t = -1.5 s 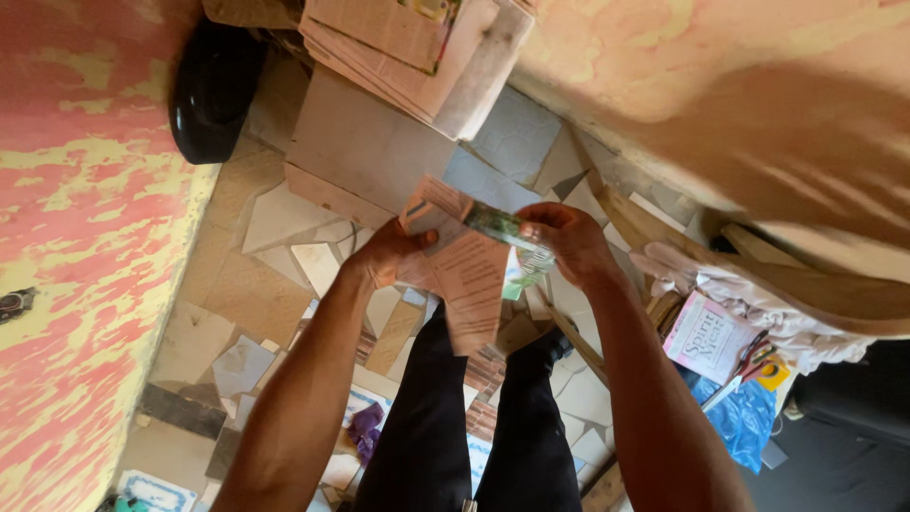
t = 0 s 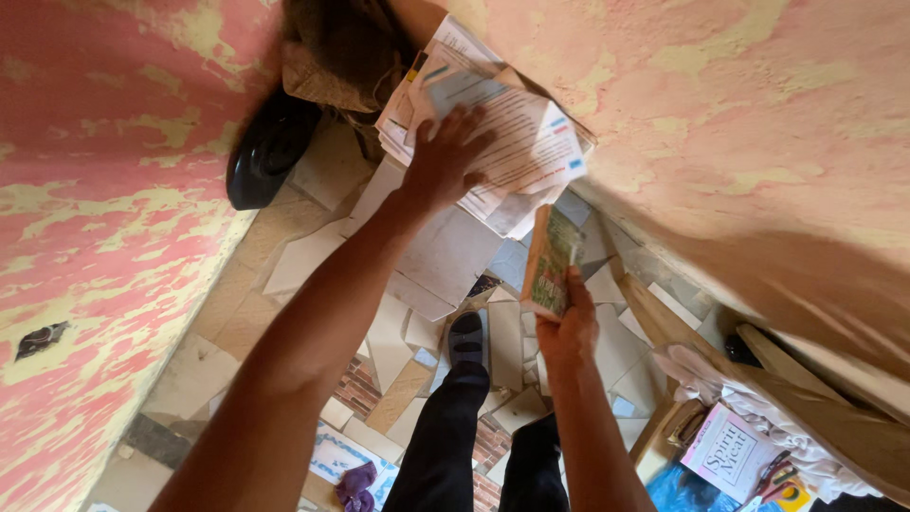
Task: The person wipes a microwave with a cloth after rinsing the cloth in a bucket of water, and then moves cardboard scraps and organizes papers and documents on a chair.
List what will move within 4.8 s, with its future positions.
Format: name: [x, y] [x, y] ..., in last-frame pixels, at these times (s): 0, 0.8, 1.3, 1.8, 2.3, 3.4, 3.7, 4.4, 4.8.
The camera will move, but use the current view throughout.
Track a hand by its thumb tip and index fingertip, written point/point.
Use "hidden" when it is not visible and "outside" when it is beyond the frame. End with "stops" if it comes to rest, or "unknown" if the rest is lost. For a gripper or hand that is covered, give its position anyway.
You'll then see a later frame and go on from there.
white printed paper sheets: [509, 135] [542, 174] stops
green-covered book: [552, 260] [495, 111] [495, 111] [495, 111] [495, 111] [495, 111] [495, 111] [495, 111] hidden
pink Spirit Meat booklet: [729, 451] [729, 451] [729, 451] [729, 451] [737, 457] [722, 504] [693, 489] [487, 285] [501, 120]
blue and yellow dictionary: hidden hidden hidden hidden hidden outside outside [565, 346] [500, 313]
small dark New Testament book: hidden hidden hidden hidden hidden hidden hidden [588, 349] [527, 318]
left hand: [483, 176]/[493, 132] [459, 140]/[447, 91] [550, 345]/[554, 340] [672, 448]/[662, 431] [728, 458]/[711, 438] [683, 500]/[675, 458] [655, 479]/[652, 449] [448, 284]/[458, 257] [436, 100]/[420, 76]
right hand: [575, 272]/[564, 267] [562, 168]/[567, 154] [568, 364]/[561, 358] [701, 497]/[700, 491] [717, 499]/[738, 489] outside/[734, 489] [692, 503]/[686, 478] [602, 361]/[613, 342] [546, 326]/[555, 304]

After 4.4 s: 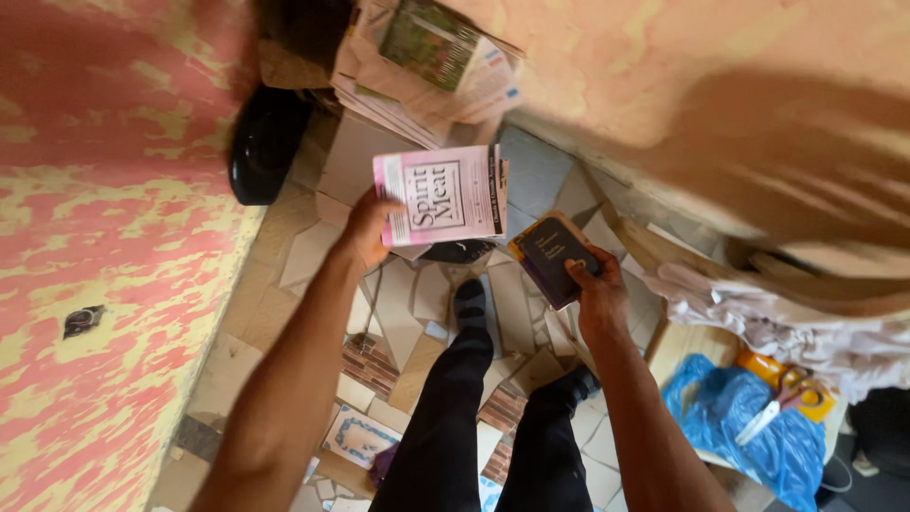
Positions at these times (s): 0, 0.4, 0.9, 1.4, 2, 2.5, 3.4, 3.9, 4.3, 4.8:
pink Spirit Meat booklet: [439, 195] [440, 51] [446, 83] stops
blue and yellow dictionary: [533, 256] [461, 226] [442, 183] [402, 193] [426, 37] [432, 44] stops
small dark New Testament book: [557, 257] [488, 229] [473, 195] [454, 207] [483, 183] [525, 223] [775, 489] [798, 491] [782, 469] [718, 462]
red-handled scissors: [778, 404] [778, 404] [778, 404] [778, 404] [778, 404] [778, 404] [778, 404] [778, 404] [777, 400] [703, 398]
blue plastic bag package: [746, 424] [746, 424] [746, 424] [746, 424] [746, 424] [746, 424] [746, 424] [731, 419] [735, 429] [665, 431]
left hand: [408, 205]/[416, 182] [377, 41]/[363, 26] [429, 182]/[441, 180] [407, 192]/[404, 185] [417, 64]/[392, 46] [494, 202]/[497, 188] [738, 433]/[711, 386] [739, 422]/[721, 371] [735, 424]/[724, 380] [667, 410]/[659, 387]
right hand: [571, 264]/[582, 247] [504, 230]/[514, 212] [494, 196]/[503, 187] [457, 222]/[473, 212] [493, 194]/[511, 186] [533, 240]/[549, 229] [773, 493]/[786, 479] [792, 497]/[805, 484] [779, 476]/[784, 460] [721, 469]/[715, 449]

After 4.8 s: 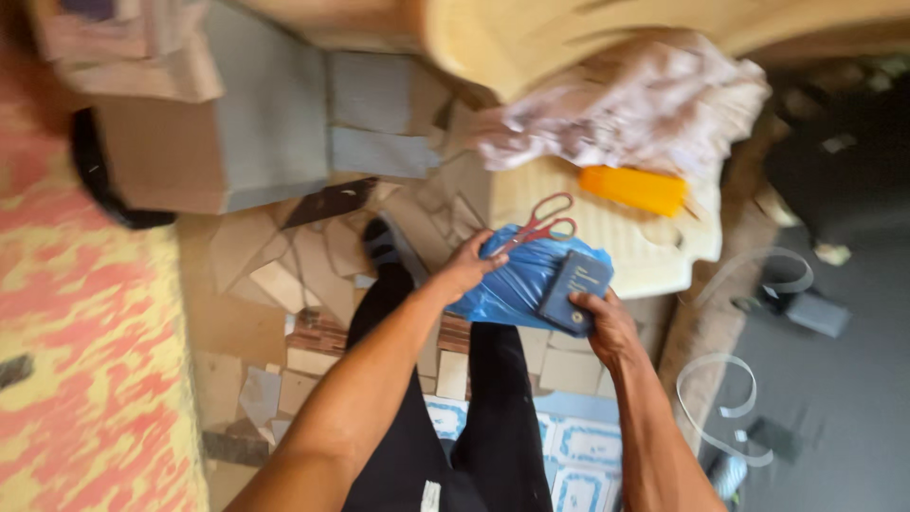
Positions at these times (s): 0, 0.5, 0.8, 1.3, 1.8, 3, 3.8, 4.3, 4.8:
small dark New Testament book: [576, 292] [396, 224] [290, 167] [249, 158] [191, 166] [165, 164] [111, 109] [119, 107] [119, 107]
red-handled scissors: [530, 230] [271, 168] [86, 50] outside outside outside outside outside hidden
blue plastic bag package: [523, 282] [353, 231] [242, 182] [225, 171] [156, 176] [138, 122] [115, 133] [132, 141] [132, 141]
left hand: [508, 258]/[503, 240] [272, 208]/[284, 203] [100, 95]/[126, 86] [133, 2]/[144, 16] [65, 172]/[113, 167] [118, 173]/[73, 146] [108, 144]/[38, 112] [119, 160]/[84, 137] [373, 229]/[364, 198]
right hand: [575, 296]/[575, 280] [386, 231]/[394, 209] [273, 177]/[287, 151] [230, 165]/[251, 142] [172, 173]/[187, 149] [155, 170]/[163, 149] [142, 143]/[126, 132] [223, 175]/[223, 167] [401, 225]/[405, 225]

